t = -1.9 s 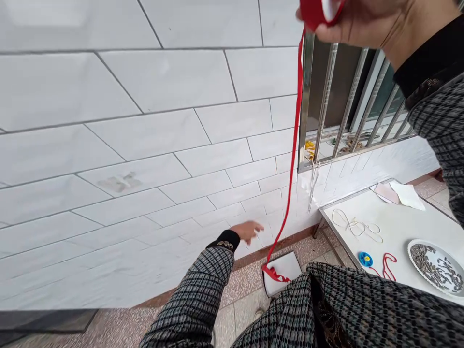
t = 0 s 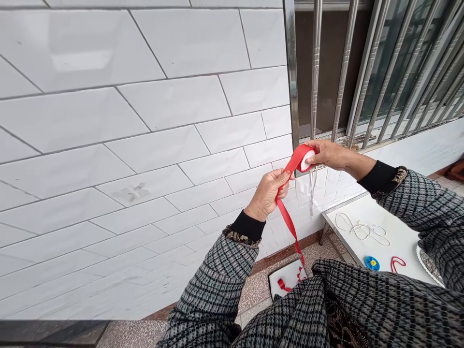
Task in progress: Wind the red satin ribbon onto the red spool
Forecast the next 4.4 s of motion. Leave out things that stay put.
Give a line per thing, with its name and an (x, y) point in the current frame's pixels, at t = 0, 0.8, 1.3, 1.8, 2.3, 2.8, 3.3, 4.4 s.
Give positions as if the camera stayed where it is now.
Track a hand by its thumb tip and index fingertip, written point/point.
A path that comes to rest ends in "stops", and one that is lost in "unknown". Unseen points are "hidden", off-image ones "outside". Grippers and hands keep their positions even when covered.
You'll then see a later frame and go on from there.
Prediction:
red satin ribbon spool: (304, 159) (304, 169) (306, 170) (307, 174) (306, 179) (304, 178) (300, 181) (294, 180)
left hand: (296, 170)/(292, 181) (291, 171)/(287, 182) (292, 174)/(293, 186) (293, 176)/(291, 188) (292, 180)/(293, 192) (295, 183)/(296, 196) (296, 185)/(293, 196) (296, 188)/(292, 188)
right hand: (302, 166)/(299, 155) (302, 176)/(301, 168) (305, 173)/(301, 169) (306, 177)/(302, 170) (306, 180)/(302, 177) (305, 181)/(299, 178) (298, 182)/(296, 181) (296, 180)/(297, 191)

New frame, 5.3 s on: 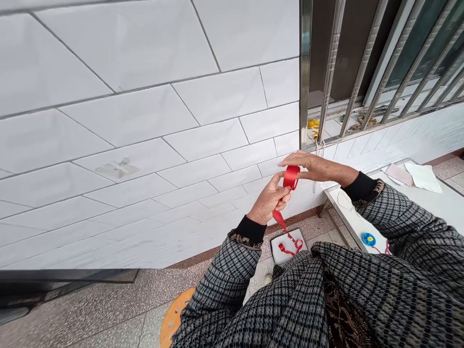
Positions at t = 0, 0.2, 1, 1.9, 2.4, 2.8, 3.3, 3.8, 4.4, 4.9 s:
red satin ribbon spool: (291, 177) (294, 169) (302, 159) (295, 166) (287, 172) (287, 174) (295, 161) (295, 165) (293, 169) (287, 172)
left hand: (295, 185)/(290, 176) (292, 179)/(287, 173) (287, 180)/(286, 187) (293, 179)/(287, 175) (293, 184)/(286, 172) (289, 184)/(283, 175) (288, 179)/(286, 183) (292, 182)/(287, 187) (295, 180)/(285, 178) (291, 183)/(284, 174)
right hand: (291, 178)/(282, 171) (293, 170)/(287, 169) (302, 164)/(299, 160) (297, 171)/(291, 168) (290, 177)/(283, 169) (290, 176)/(284, 169) (294, 167)/(291, 163) (297, 170)/(295, 169) (294, 176)/(290, 175) (287, 177)/(284, 177)

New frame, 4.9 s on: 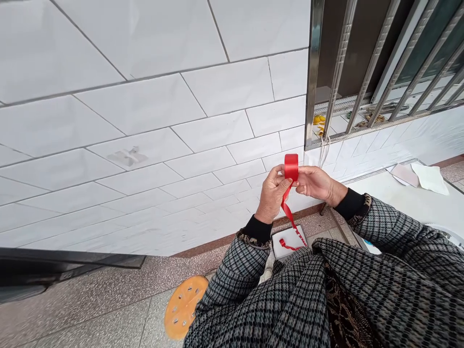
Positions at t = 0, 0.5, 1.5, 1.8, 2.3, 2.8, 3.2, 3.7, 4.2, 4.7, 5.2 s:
red satin ribbon spool: (291, 166) (294, 175) (299, 167) (298, 167) (297, 168) (295, 171) (291, 174) (298, 168) stops
left hand: (295, 176)/(288, 169) (296, 180)/(293, 177) (300, 180)/(300, 191) (303, 179)/(303, 190) (300, 178)/(300, 188) (298, 183)/(291, 173) (294, 182)/(288, 174) (293, 181)/(287, 185) (294, 181)/(290, 188) (294, 179)/(292, 190) (294, 181)/(290, 192)
right hand: (290, 171)/(287, 172) (294, 176)/(286, 171) (296, 167)/(292, 167) (294, 167)/(290, 170) (294, 169)/(291, 172) (293, 173)/(289, 176) (291, 175)/(283, 173) (300, 171)/(291, 163) (298, 174)/(290, 163) (294, 173)/(291, 169) (294, 174)/(294, 172)

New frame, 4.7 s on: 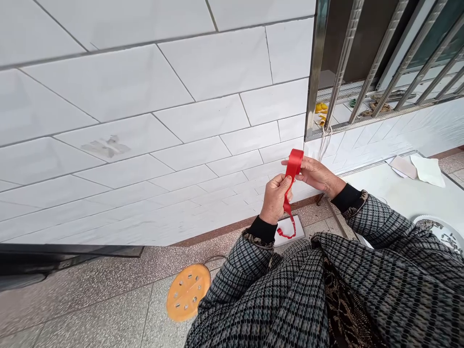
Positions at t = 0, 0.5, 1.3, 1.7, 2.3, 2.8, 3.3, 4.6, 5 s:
red satin ribbon spool: (295, 162) (295, 163) (293, 166) (292, 168) (285, 173) (293, 168) (298, 169) (301, 168) (295, 170)
left hand: (293, 174)/(291, 184) (293, 175)/(289, 186) (293, 174)/(284, 183) (296, 176)/(287, 167) (286, 180)/(283, 174) (291, 178)/(286, 185) (292, 181)/(287, 189) (301, 179)/(293, 172) (296, 180)/(291, 169)
right hand: (293, 166)/(290, 162) (293, 167)/(293, 165) (290, 170)/(286, 167) (287, 171)/(284, 169) (284, 177)/(277, 162) (295, 171)/(288, 163) (302, 172)/(295, 166) (299, 171)/(298, 166) (293, 172)/(289, 172)

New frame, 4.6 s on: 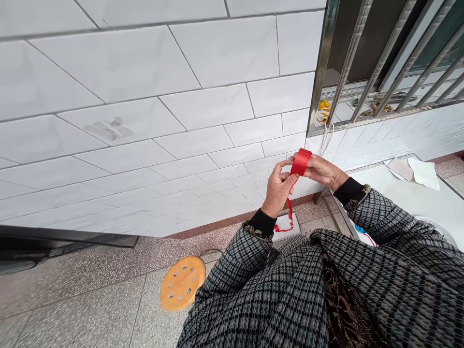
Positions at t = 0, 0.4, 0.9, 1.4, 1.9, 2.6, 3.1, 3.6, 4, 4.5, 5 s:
red satin ribbon spool: (302, 161) (295, 164) (291, 167) (295, 183) (295, 185) (299, 186) (305, 168) (295, 182) (290, 167) (274, 128) (277, 134)
left hand: (302, 172)/(293, 166) (297, 172)/(292, 163) (282, 160)/(277, 168) (271, 146)/(267, 162) (270, 144)/(266, 161) (269, 156)/(261, 168) (265, 160)/(260, 167) (256, 144)/(254, 156) (262, 160)/(259, 166) (270, 191)/(271, 186) (256, 141)/(258, 145)
right hand: (300, 164)/(299, 160) (293, 165)/(290, 166) (296, 167)/(286, 158) (300, 184)/(292, 180) (298, 187)/(293, 183) (303, 187)/(299, 181) (310, 169)/(301, 163) (295, 187)/(282, 175) (289, 173)/(282, 164) (272, 131)/(273, 123) (282, 137)/(276, 133)

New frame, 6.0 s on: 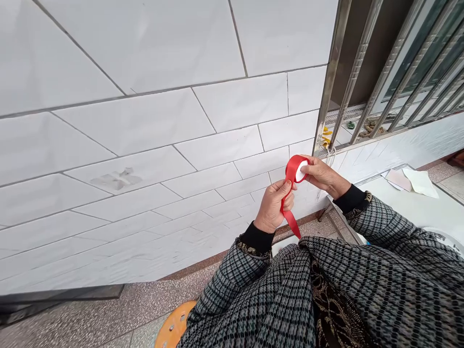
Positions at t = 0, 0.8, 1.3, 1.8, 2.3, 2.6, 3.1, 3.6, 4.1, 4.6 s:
red satin ribbon spool: (297, 169) (299, 175) (294, 178) (293, 183) (297, 188) (303, 182) (300, 185) (293, 184) (288, 188) (296, 182)
left hand: (294, 180)/(294, 191) (300, 184)/(291, 188) (297, 187)/(290, 177) (300, 193)/(292, 183) (300, 201)/(290, 190) (291, 197)/(287, 208) (297, 196)/(295, 207) (293, 190)/(287, 186) (287, 193)/(285, 191) (289, 193)/(283, 199)
right hand: (297, 171)/(294, 162) (300, 175)/(296, 170) (291, 177)/(292, 178) (290, 181)/(291, 184) (299, 192)/(291, 186) (302, 186)/(299, 177) (298, 189)/(300, 185) (290, 189)/(291, 186) (289, 192)/(283, 180) (296, 187)/(290, 177)

